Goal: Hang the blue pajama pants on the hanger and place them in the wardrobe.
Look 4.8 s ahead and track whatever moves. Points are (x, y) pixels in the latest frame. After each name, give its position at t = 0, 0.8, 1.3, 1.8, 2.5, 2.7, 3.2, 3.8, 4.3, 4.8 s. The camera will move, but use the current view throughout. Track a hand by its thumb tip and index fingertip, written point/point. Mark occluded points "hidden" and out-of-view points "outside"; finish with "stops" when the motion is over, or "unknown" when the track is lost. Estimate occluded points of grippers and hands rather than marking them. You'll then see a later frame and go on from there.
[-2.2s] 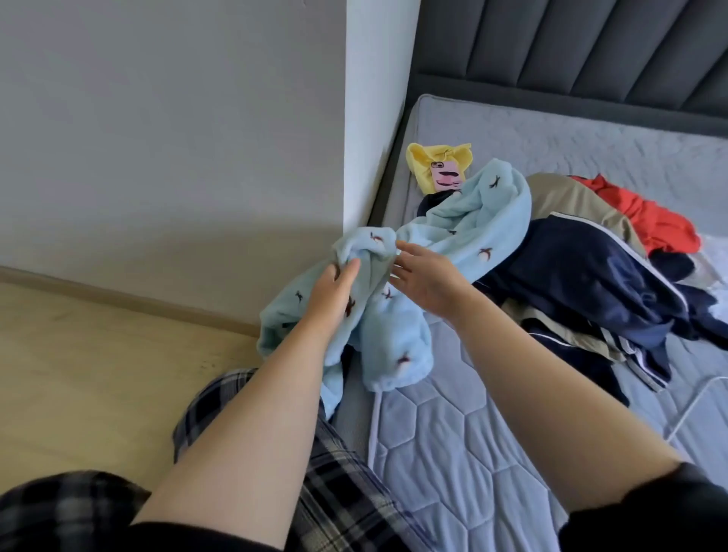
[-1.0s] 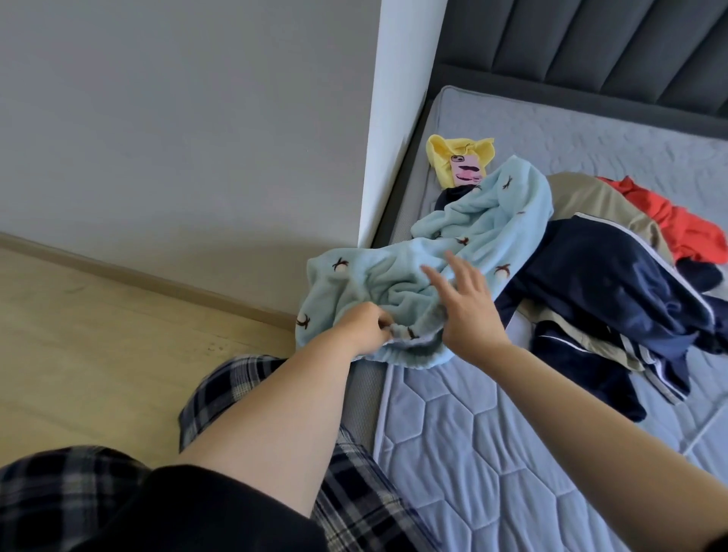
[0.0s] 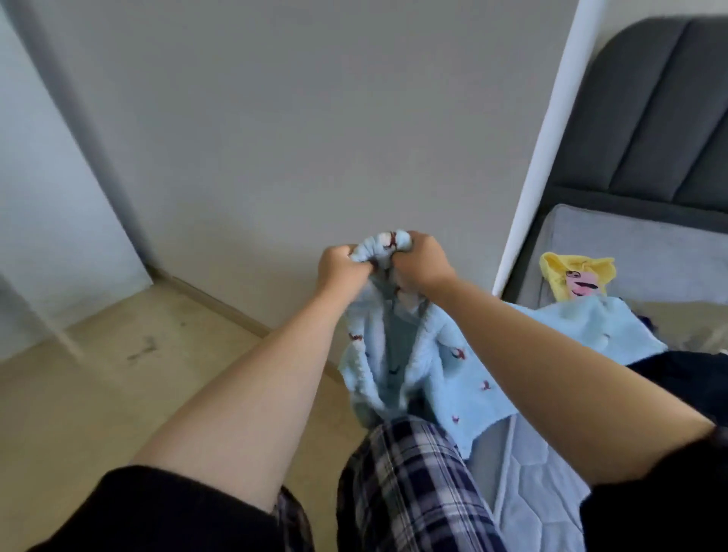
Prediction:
light blue patterned pajama pants: (427, 353) (224, 271) (215, 255) (226, 202) (514, 234) (567, 373) (548, 472) (568, 470) stops
left hand: (370, 263)/(364, 270) (33, 103)/(50, 92) (35, 118)/(33, 121) outside outside (488, 170)/(520, 154) (575, 468)/(578, 445) outside/(659, 512) outside/(653, 538) (607, 517)/(606, 474)
right hand: (400, 258)/(389, 256) (303, 49)/(301, 39) (324, 71)/(319, 81) outside outside (675, 154)/(667, 123) (631, 470)/(615, 466) outside outside outside

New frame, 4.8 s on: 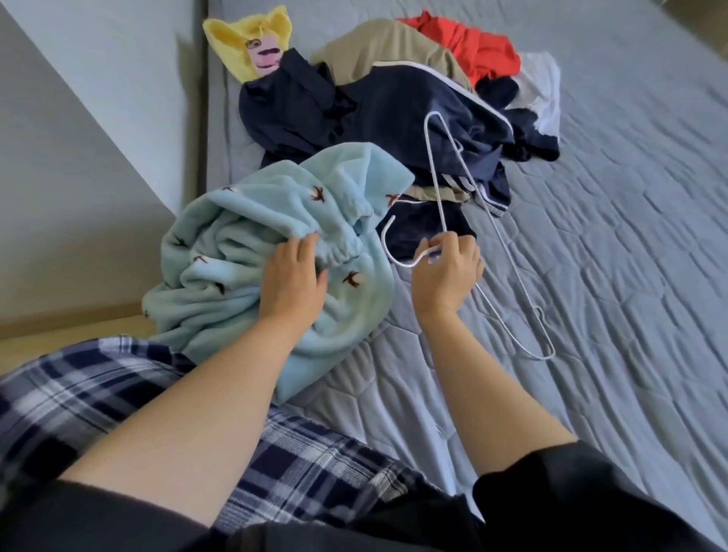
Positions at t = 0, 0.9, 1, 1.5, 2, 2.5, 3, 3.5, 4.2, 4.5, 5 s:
light blue patterned pajama pants: (284, 256) (261, 278) (250, 287) (176, 272) outside outside outside outside outside outside hidden
white wire hanger: (480, 239) (52, 97) (62, 154) outside hidden outside outside outside hidden hidden hidden
left hand: (324, 272)/(311, 237) (208, 207)/(211, 217) (158, 204)/(168, 211) outside unknown
right hand: (431, 244)/(434, 248) (290, 162)/(286, 185) (216, 183)/(231, 196) outside outside outside outside outside unknown

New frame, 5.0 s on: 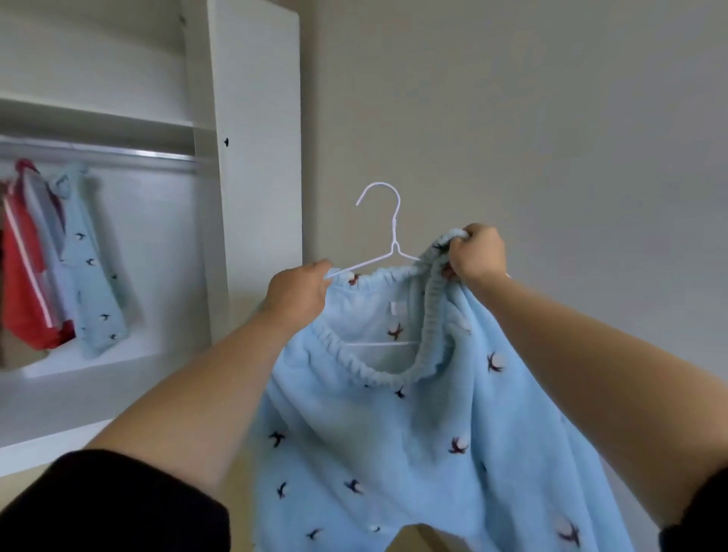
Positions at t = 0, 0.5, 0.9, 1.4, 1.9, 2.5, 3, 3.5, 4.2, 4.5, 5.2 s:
light blue patterned pajama pants: (415, 427) (384, 396) (384, 397) (376, 436) (423, 412) (414, 441) (433, 458) (423, 444) (456, 440) (455, 453) (452, 454)
white wire hanger: (392, 264) (392, 248) (414, 242) (370, 260) (453, 248) (429, 264) (443, 273) (439, 276) (508, 322) (473, 300) (452, 295)
left hand: (326, 275)/(322, 274) (341, 253)/(335, 265) (354, 239)/(344, 251) (327, 265)/(315, 270) (392, 253)/(386, 264) (379, 275)/(375, 286) (390, 284)/(388, 294) (387, 287)/(385, 298) (434, 324)/(424, 336) (411, 307)/(405, 319) (386, 303)/(390, 309)
right hand: (465, 241)/(451, 243) (454, 233)/(456, 258) (429, 273)/(414, 243) (403, 324)/(414, 336) (454, 336)/(439, 334) (437, 370)/(428, 362) (439, 376)/(444, 371) (459, 370)/(452, 367) (484, 284)/(477, 285) (443, 344)/(438, 319) (439, 392)/(434, 392)

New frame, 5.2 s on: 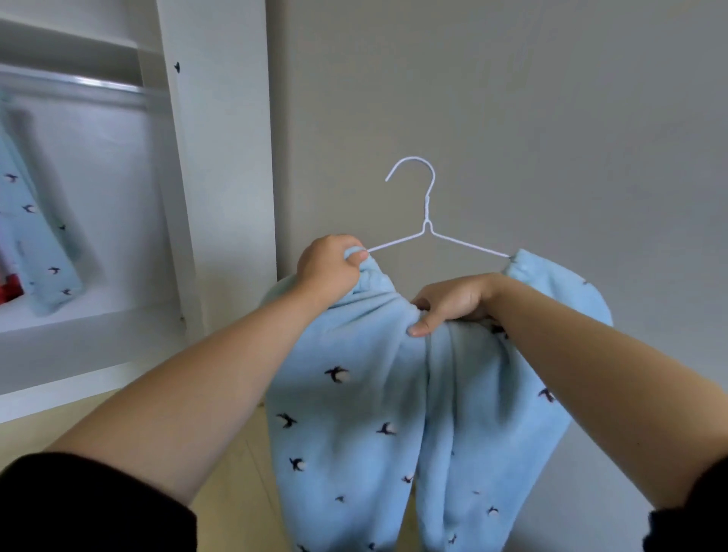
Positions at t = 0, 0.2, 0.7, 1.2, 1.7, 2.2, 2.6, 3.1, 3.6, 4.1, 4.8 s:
light blue patterned pajama pants: (421, 398) (427, 395) (436, 388) (409, 403) (413, 401) (389, 357) (376, 236) outside outside (203, 6) (167, 79)
white wire hanger: (428, 242) (432, 237) (473, 234) (426, 252) (427, 255) (384, 237) (373, 140) outside outside outside outside
left hand: (358, 250)/(363, 257) (361, 250)/(365, 258) (392, 250)/(399, 254) (366, 264)/(369, 274) (363, 256)/(366, 262) (335, 240)/(337, 245) (327, 158)/(330, 164) outside outside outside (93, 41)/(87, 54)
right hand: (410, 340)/(406, 340) (415, 293)/(412, 293) (423, 267)/(424, 263) (447, 281)/(436, 278) (483, 256)/(489, 259) (468, 255)/(461, 246) (425, 152)/(413, 143) outside outside outside (163, 0)/(179, 12)

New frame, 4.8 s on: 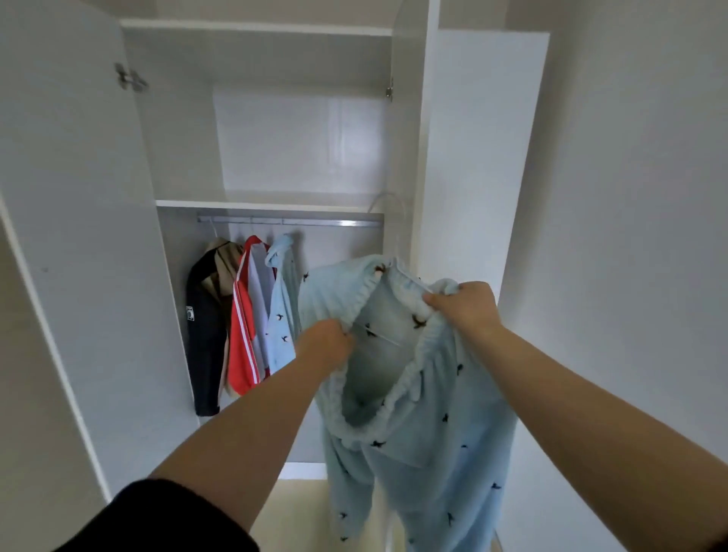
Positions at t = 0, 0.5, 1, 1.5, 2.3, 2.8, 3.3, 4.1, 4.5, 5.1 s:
light blue patterned pajama pants: (409, 410) (345, 398) (329, 376) (336, 332) (318, 318) (312, 324) (317, 334) (317, 334) (317, 334) hidden
white wire hanger: (396, 264) (344, 267) (331, 261) (331, 237) (322, 231) (315, 241) (317, 242) (317, 242) (317, 242) hidden
left hand: (346, 332)/(339, 341) (286, 306)/(288, 310) (295, 293)/(298, 300) (307, 266)/(308, 271) (309, 264)/(306, 267) (304, 271)/(303, 275) (305, 269)/(305, 251) (332, 329)/(330, 293) (458, 414)/(469, 367) outside
right hand: (424, 296)/(439, 311) (342, 289)/(357, 298) (320, 279)/(322, 281) (326, 253)/(324, 254) (309, 246)/(314, 248) (305, 257)/(305, 260) (322, 260)/(327, 252) (357, 325)/(367, 300) (513, 425)/(531, 387) outside

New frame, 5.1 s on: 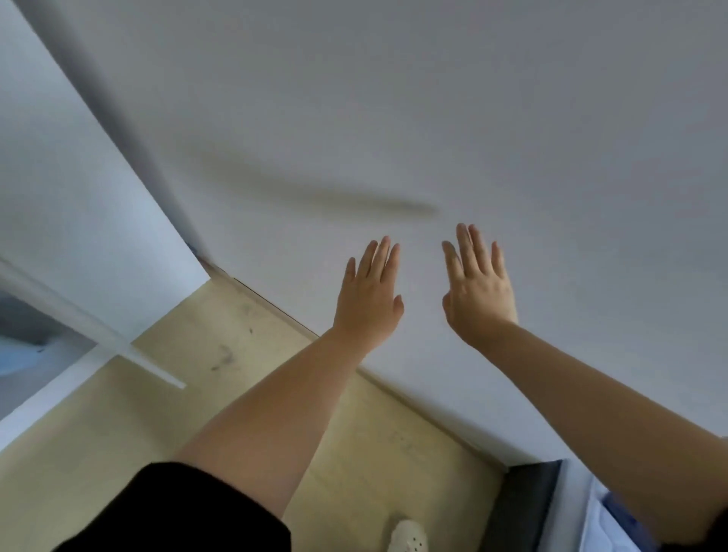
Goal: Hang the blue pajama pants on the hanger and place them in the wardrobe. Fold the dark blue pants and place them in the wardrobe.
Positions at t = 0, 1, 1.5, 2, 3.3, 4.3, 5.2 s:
dark blue pants with white stripes: (626, 518) (626, 518) (626, 518) (626, 518) outside outside outside
left hand: (398, 291)/(393, 241) (468, 413)/(473, 383) (579, 487)/(594, 457) outside/(608, 523) (557, 503)/(548, 486) (561, 522)/(538, 486) outside
right hand: (451, 287)/(451, 236) (502, 424)/(501, 395) (624, 510)/(634, 479) (639, 551)/(653, 536) outside outside outside

